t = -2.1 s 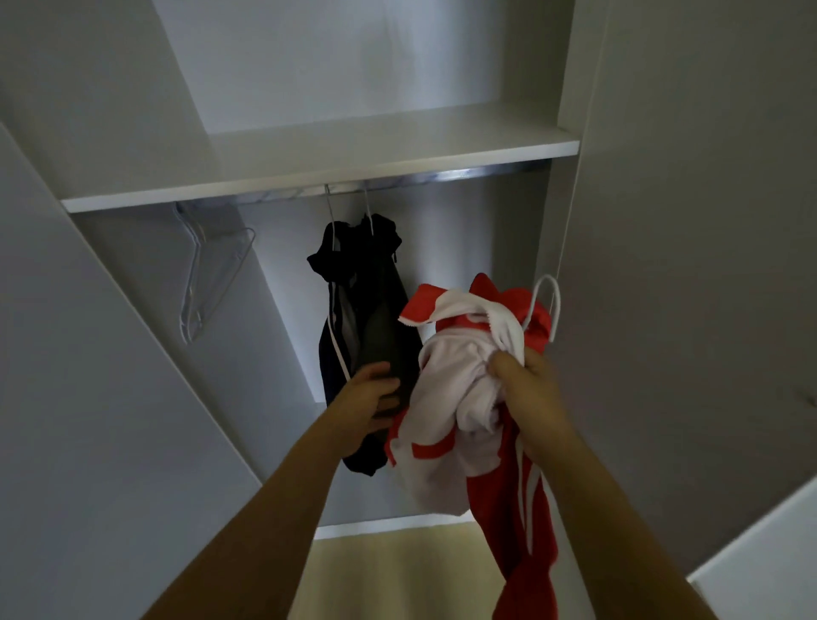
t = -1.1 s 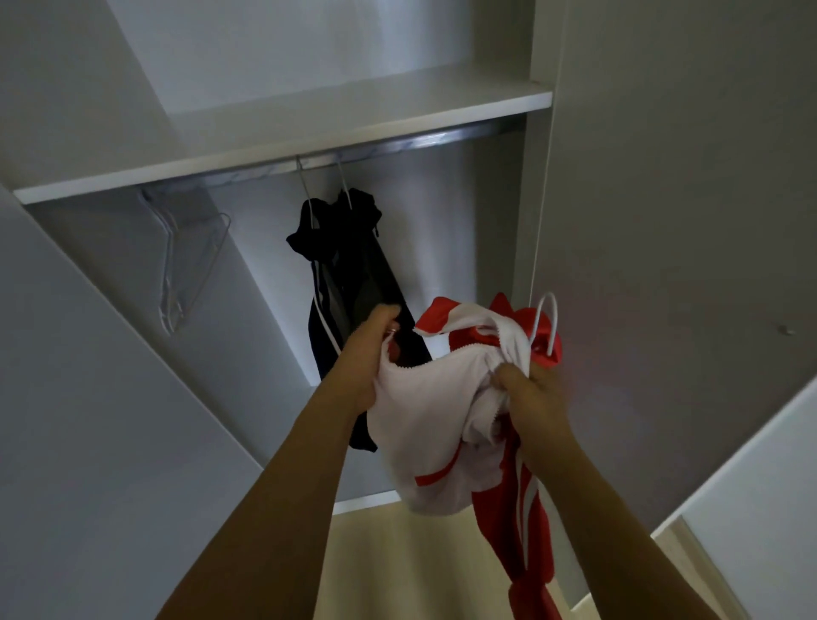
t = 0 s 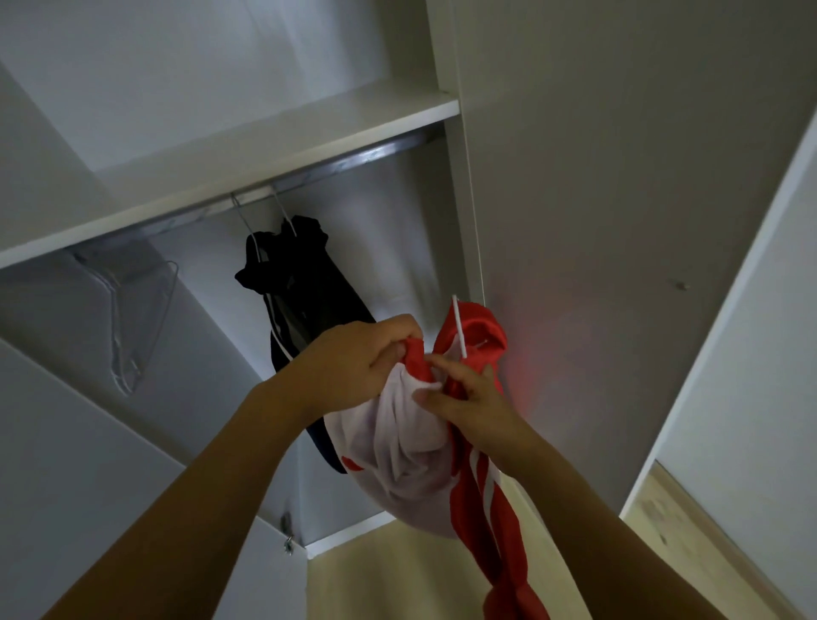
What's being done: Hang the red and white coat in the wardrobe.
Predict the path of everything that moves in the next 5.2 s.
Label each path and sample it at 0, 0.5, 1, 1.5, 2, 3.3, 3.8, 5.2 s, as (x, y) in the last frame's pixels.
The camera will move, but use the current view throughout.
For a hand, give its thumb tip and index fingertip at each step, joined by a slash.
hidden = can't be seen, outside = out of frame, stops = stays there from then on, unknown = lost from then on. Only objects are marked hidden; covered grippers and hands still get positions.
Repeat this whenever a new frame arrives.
red and white coat: (440, 441) (444, 445) (450, 462) (467, 466) (445, 458) (454, 474) (455, 467) (474, 470)
white wire hanger: (460, 330) (471, 329) (485, 326) (497, 314) (461, 322) (472, 326) (471, 323) (477, 313)
left hand: (408, 343)/(418, 350) (384, 359)/(381, 356) (382, 403)/(401, 399) (416, 471)/(405, 470) (396, 362)/(404, 368) (414, 405)/(416, 399) (398, 386)/(394, 377) (389, 374)/(396, 366)
right hand: (413, 389)/(414, 350) (437, 369)/(437, 403) (468, 369)/(452, 392) (482, 348)/(460, 368) (413, 396)/(415, 385) (448, 361)/(440, 382) (447, 369)/(449, 397) (453, 370)/(445, 392)

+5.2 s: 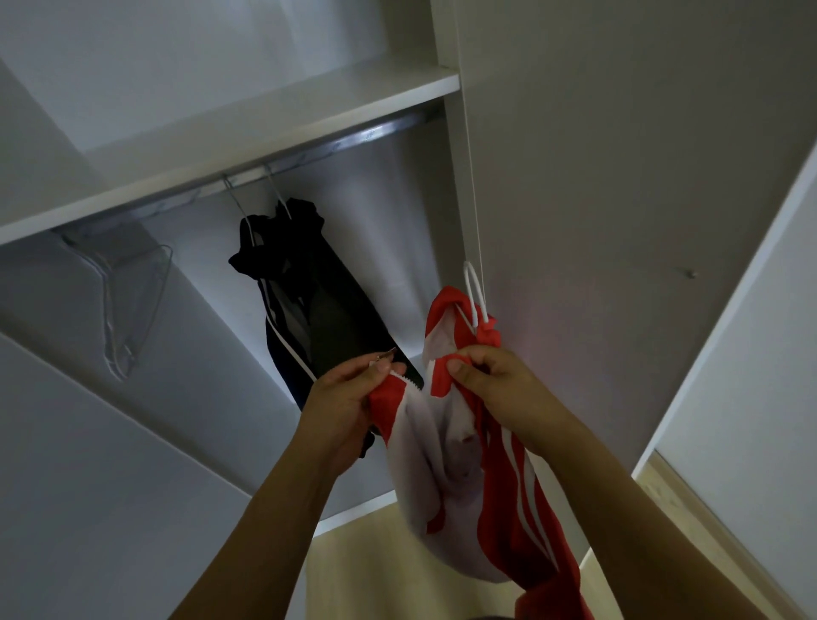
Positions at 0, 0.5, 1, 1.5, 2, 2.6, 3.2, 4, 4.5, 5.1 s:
white wire hanger: (475, 300) (458, 307) (454, 307) (458, 309) (464, 296) (468, 296) (480, 294) (475, 283) (486, 283) (459, 302)
left hand: (384, 363)/(391, 355) (411, 364)/(413, 366) (410, 362)/(413, 362) (419, 371)/(420, 370) (414, 371)/(424, 367) (409, 363)/(416, 370) (429, 399)/(439, 401) (435, 405)/(443, 403) (434, 350)/(444, 362) (404, 341)/(413, 335)
right hand: (449, 359)/(441, 381) (441, 370)/(451, 401) (435, 368)/(445, 399) (435, 375)/(431, 395) (435, 366)/(423, 371) (442, 360)/(433, 379) (442, 355)/(448, 384) (442, 349)/(435, 370) (449, 336)/(439, 358) (418, 377)/(420, 385)

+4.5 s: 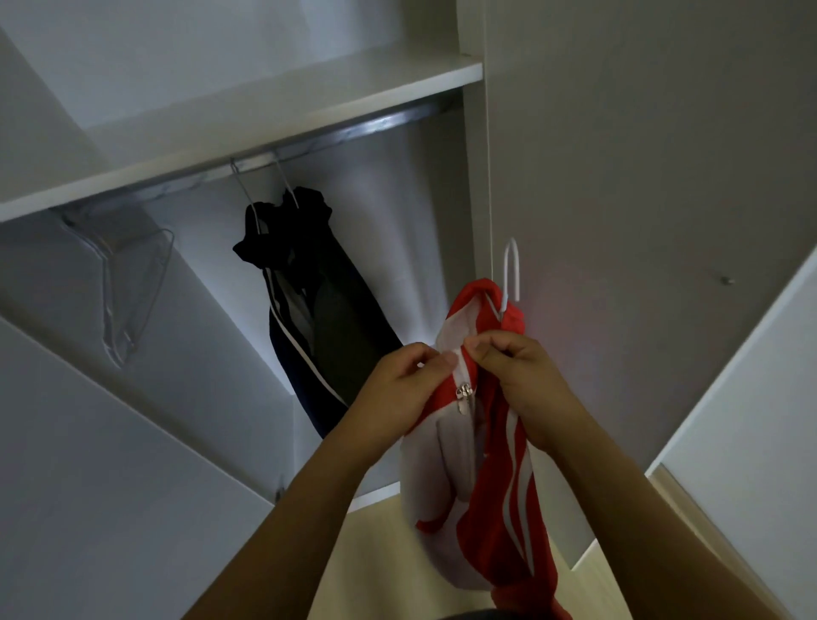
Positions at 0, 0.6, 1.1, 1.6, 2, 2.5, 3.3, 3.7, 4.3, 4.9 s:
red and white coat: (479, 454) (481, 458) (478, 449) (488, 449) (495, 439) (494, 438) (473, 449) (473, 443) (449, 460) (440, 450)
white wire hanger: (508, 281) (477, 300) (513, 287) (502, 282) (567, 272) (537, 277) (476, 288) (477, 288) (458, 305) (450, 285)
left hand: (451, 348)/(459, 361) (419, 338)/(429, 332) (406, 346)/(416, 343) (440, 378)/(429, 342) (372, 369)/(375, 383) (398, 427)/(391, 447) (440, 394)/(440, 407) (440, 381)/(440, 395) (407, 370)/(409, 350) (397, 364)/(399, 340)
right hand: (466, 335)/(456, 357) (432, 376)/(433, 383) (462, 360)/(458, 369) (469, 353)/(462, 366) (520, 328)/(509, 343) (492, 342)/(485, 357) (440, 348)/(437, 366) (455, 331)/(452, 344) (434, 365)/(432, 377) (417, 333)/(414, 344)

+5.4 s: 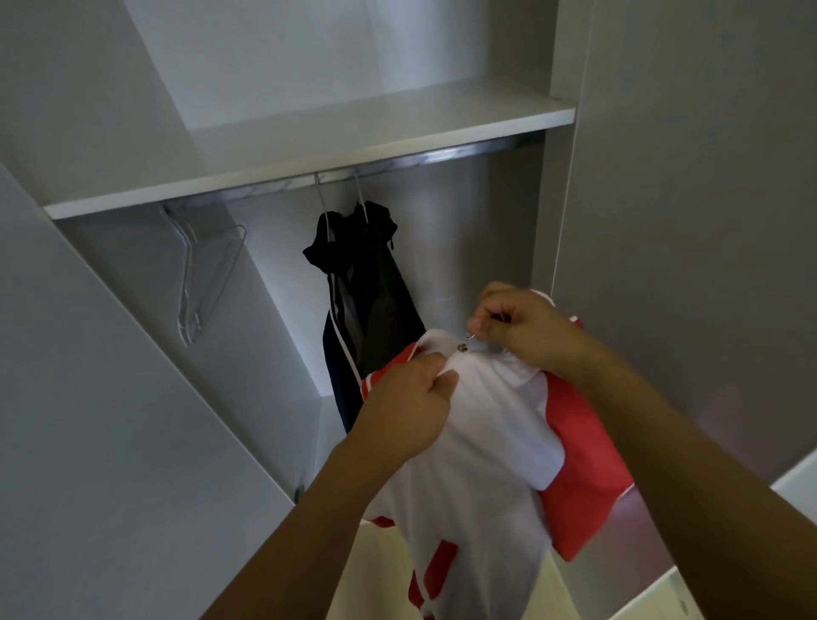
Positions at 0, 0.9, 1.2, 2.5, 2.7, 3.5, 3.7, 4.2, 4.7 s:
red and white coat: (492, 454) (494, 438) (494, 452) (502, 423) (501, 426) (514, 420) (501, 416) (513, 398) (518, 401)
white wire hanger: (543, 298) (550, 277) (515, 319) (547, 283) (555, 279) (568, 256) (541, 270) (543, 256) (549, 237)
left hand: (450, 364)/(448, 356) (432, 353)/(440, 350) (431, 338)/(435, 342) (429, 291)/(433, 305) (443, 282)/(447, 297) (456, 287)/(460, 301) (443, 265)/(445, 285) (444, 257)/(443, 272) (458, 238)/(455, 260)
right hand: (469, 325)/(479, 333) (476, 273)/(473, 285) (439, 376)/(469, 377) (456, 328)/(480, 318) (445, 321)/(483, 319) (484, 301)/(494, 285) (447, 341)/(486, 331) (469, 322)/(511, 328) (456, 287)/(483, 293)

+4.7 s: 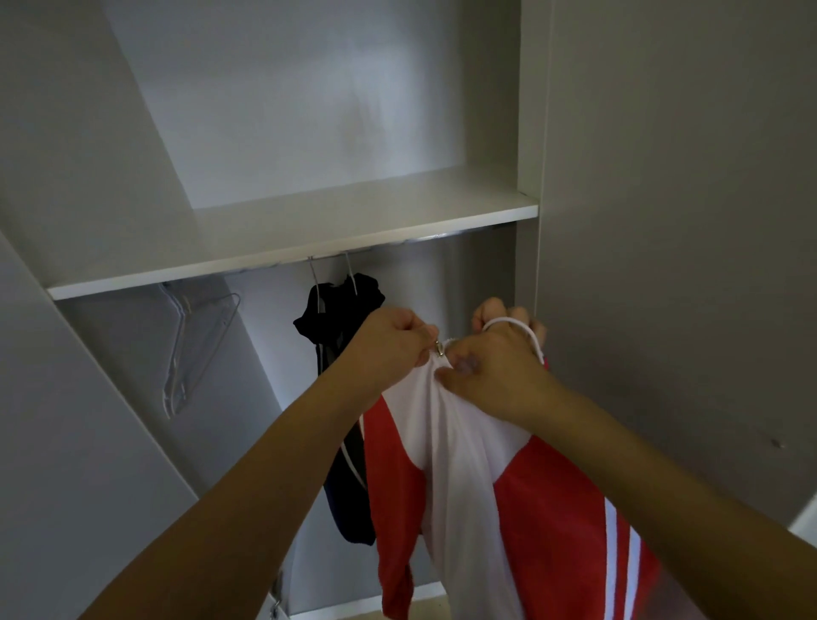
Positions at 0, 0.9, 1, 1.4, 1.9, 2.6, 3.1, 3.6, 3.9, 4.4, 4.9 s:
red and white coat: (492, 486) (498, 480) (491, 486) (486, 487) (484, 492) (466, 540) (470, 545) (486, 535) (484, 526) (480, 505) (483, 500)
white wire hanger: (513, 326) (477, 352) (490, 310) (469, 309) (489, 309) (467, 374) (469, 370) (476, 366) (480, 353) (492, 334) (455, 379)
left hand: (432, 325)/(429, 346) (398, 387)/(405, 399) (390, 368)/(397, 380) (369, 358)/(380, 371) (416, 396)/(421, 380) (382, 407)/(388, 416) (399, 421)/(394, 419) (403, 414)/(398, 414) (404, 413)/(403, 420) (421, 480)/(413, 491) (396, 442)/(380, 417)
right hand: (431, 371)/(456, 377) (451, 302)/(434, 311) (424, 361)/(423, 347) (418, 384)/(419, 379) (429, 359)/(431, 363) (403, 430)/(394, 418) (414, 418)/(415, 418) (420, 430)/(422, 424) (422, 399)/(421, 401) (436, 369)/(446, 374) (419, 311)/(416, 316)

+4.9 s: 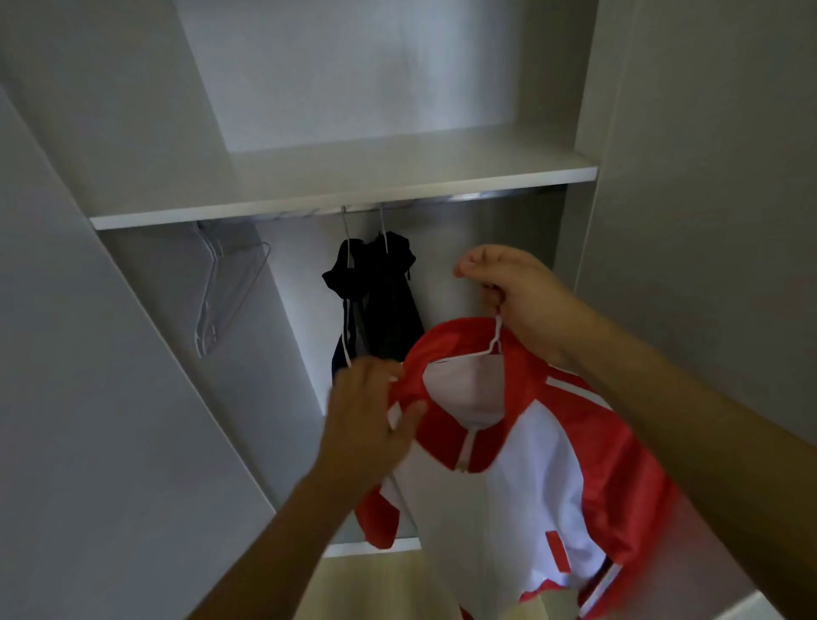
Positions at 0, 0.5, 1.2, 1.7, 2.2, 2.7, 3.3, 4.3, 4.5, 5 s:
red and white coat: (511, 467) (451, 457) (272, 559) (213, 530) (282, 401) (327, 284) (335, 334) (348, 373) (348, 373) hidden
white wire hanger: (494, 343) (437, 336) (268, 422) (220, 350) (250, 264) (302, 227) (308, 235) hidden hidden hidden
left hand: (423, 401)/(408, 375) (397, 365)/(396, 387) (201, 524)/(180, 563) (182, 440)/(184, 465) (230, 341)/(234, 353) (299, 288)/(298, 290) (322, 294)/(320, 302) (565, 462)/(582, 446) outside unknown
right hand: (461, 269)/(458, 273) (397, 259)/(387, 262) (241, 378)/(237, 390) (217, 345)/(217, 356) (246, 283)/(256, 286) (312, 250)/(314, 244) (350, 262)/(348, 257) (613, 549)/(646, 523) outside unknown

